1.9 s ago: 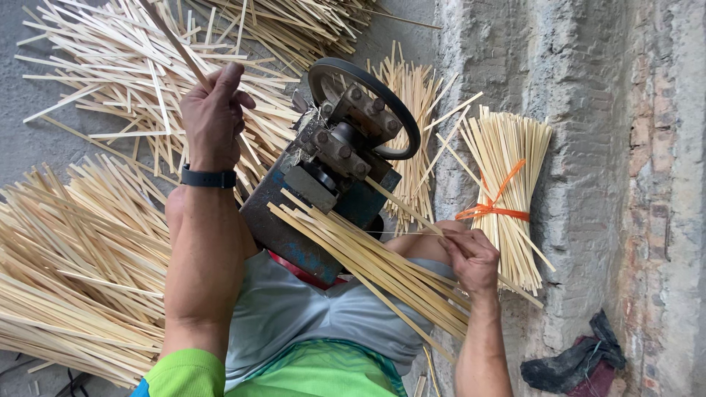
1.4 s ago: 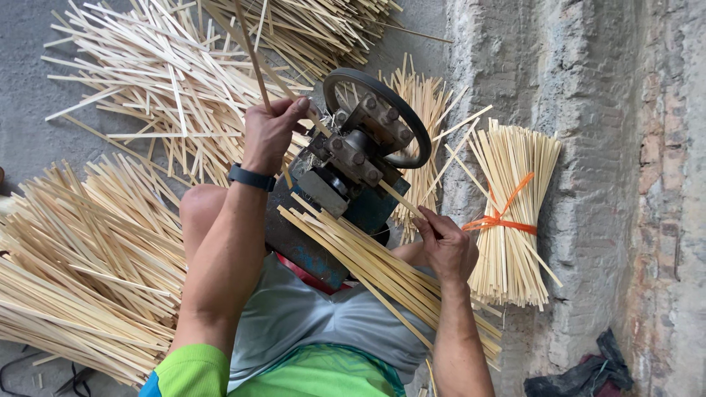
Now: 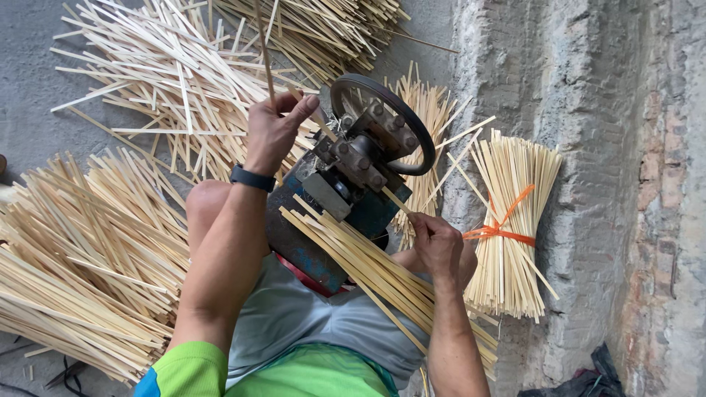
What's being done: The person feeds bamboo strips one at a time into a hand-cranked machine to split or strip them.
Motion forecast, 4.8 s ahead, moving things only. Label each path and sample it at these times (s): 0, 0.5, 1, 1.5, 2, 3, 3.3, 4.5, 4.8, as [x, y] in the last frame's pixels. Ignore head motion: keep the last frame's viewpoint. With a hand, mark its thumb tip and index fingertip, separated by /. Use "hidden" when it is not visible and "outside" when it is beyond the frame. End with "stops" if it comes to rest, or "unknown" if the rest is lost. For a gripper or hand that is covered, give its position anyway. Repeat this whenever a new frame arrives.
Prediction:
small bunch of bamboo strips: [267, 64] [215, 39] [225, 61] [255, 75] [356, 135] [264, 66] [267, 73] [251, 66] [269, 70]
thin bamboo strip: hidden hidden [453, 248] [325, 123] hidden hidden hidden hidden hidden
thin bamboo strip: hidden hidden hidden hidden hidden hidden hidden [445, 255] [434, 230]
left hand: [312, 100]/[307, 95] [260, 61]/[276, 66] [275, 76]/[281, 88] [301, 89]/[303, 84] [342, 148]/[359, 141] [309, 92]/[305, 90] [305, 90]/[307, 94] [294, 85]/[296, 90] [313, 96]/[311, 96]
right hand: [413, 215]/[414, 212] [415, 264]/[414, 259] [437, 236]/[438, 230] [423, 227]/[427, 225] [428, 225]/[428, 202] [423, 225]/[423, 222] [403, 253]/[405, 247] [458, 266]/[460, 262] [440, 235]/[442, 231]

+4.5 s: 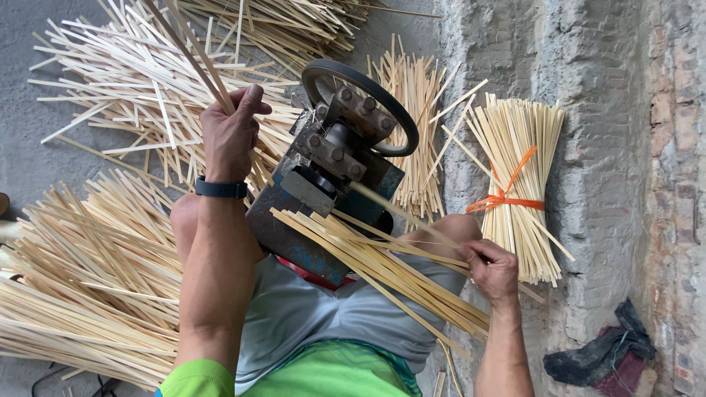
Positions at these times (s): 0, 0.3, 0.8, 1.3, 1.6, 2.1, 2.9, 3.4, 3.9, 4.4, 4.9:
small bunch of bamboo strips: [207, 75] [227, 77] [212, 58] [420, 224] [345, 162] [240, 75] [188, 76] [223, 82] [461, 222] [215, 75] [214, 75]
thin bamboo strip: [443, 239] [429, 215] [257, 83] hidden hidden hidden hidden hidden hidden hidden hidden
thin bamboo strip: hidden hidden hidden hidden [464, 237] [335, 147] hidden hidden hidden hidden hidden
thin bamboo strip: hidden hidden hidden hidden hidden hidden [452, 233] [292, 120] hidden hidden hidden
left hand: [255, 89]/[261, 93] [277, 96]/[278, 96] [255, 71]/[266, 70] [407, 204]/[420, 190] [260, 82]/[264, 83] [283, 95]/[288, 102] [228, 73]/[237, 91] [271, 96]/[278, 97] [368, 183]/[372, 183] [258, 82]/[264, 86] [263, 88]/[267, 95]
right hand: [457, 250]/[460, 244] [435, 220]/[437, 216] [416, 216]/[420, 210] [435, 216]/[444, 200] [439, 219]/[441, 217] [409, 206]/[412, 202] [424, 217]/[424, 208] [408, 214]/[412, 202] [415, 225]/[431, 200] [432, 227]/[438, 221] [425, 216]/[429, 210]

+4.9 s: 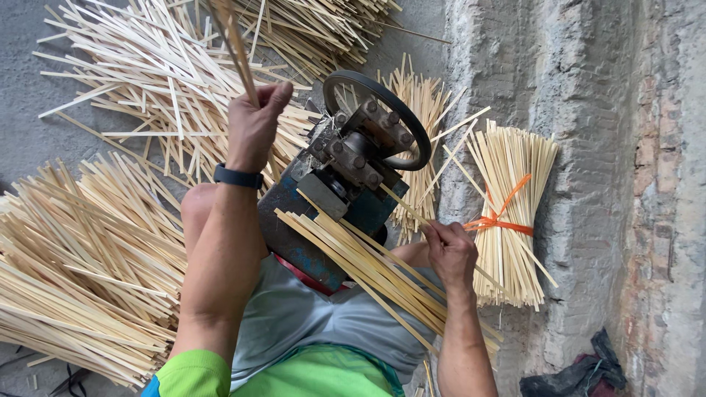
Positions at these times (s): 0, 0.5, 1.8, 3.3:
small bunch of bamboo strips: [243, 68] [262, 70] [226, 41] [261, 70]
left hand: [289, 86]/[289, 94] [301, 90]/[302, 98] [268, 54]/[278, 52] [298, 88]/[307, 101]
right hand: [426, 226]/[430, 222] [401, 261]/[400, 253] [409, 222]/[416, 211] [389, 262]/[390, 255]

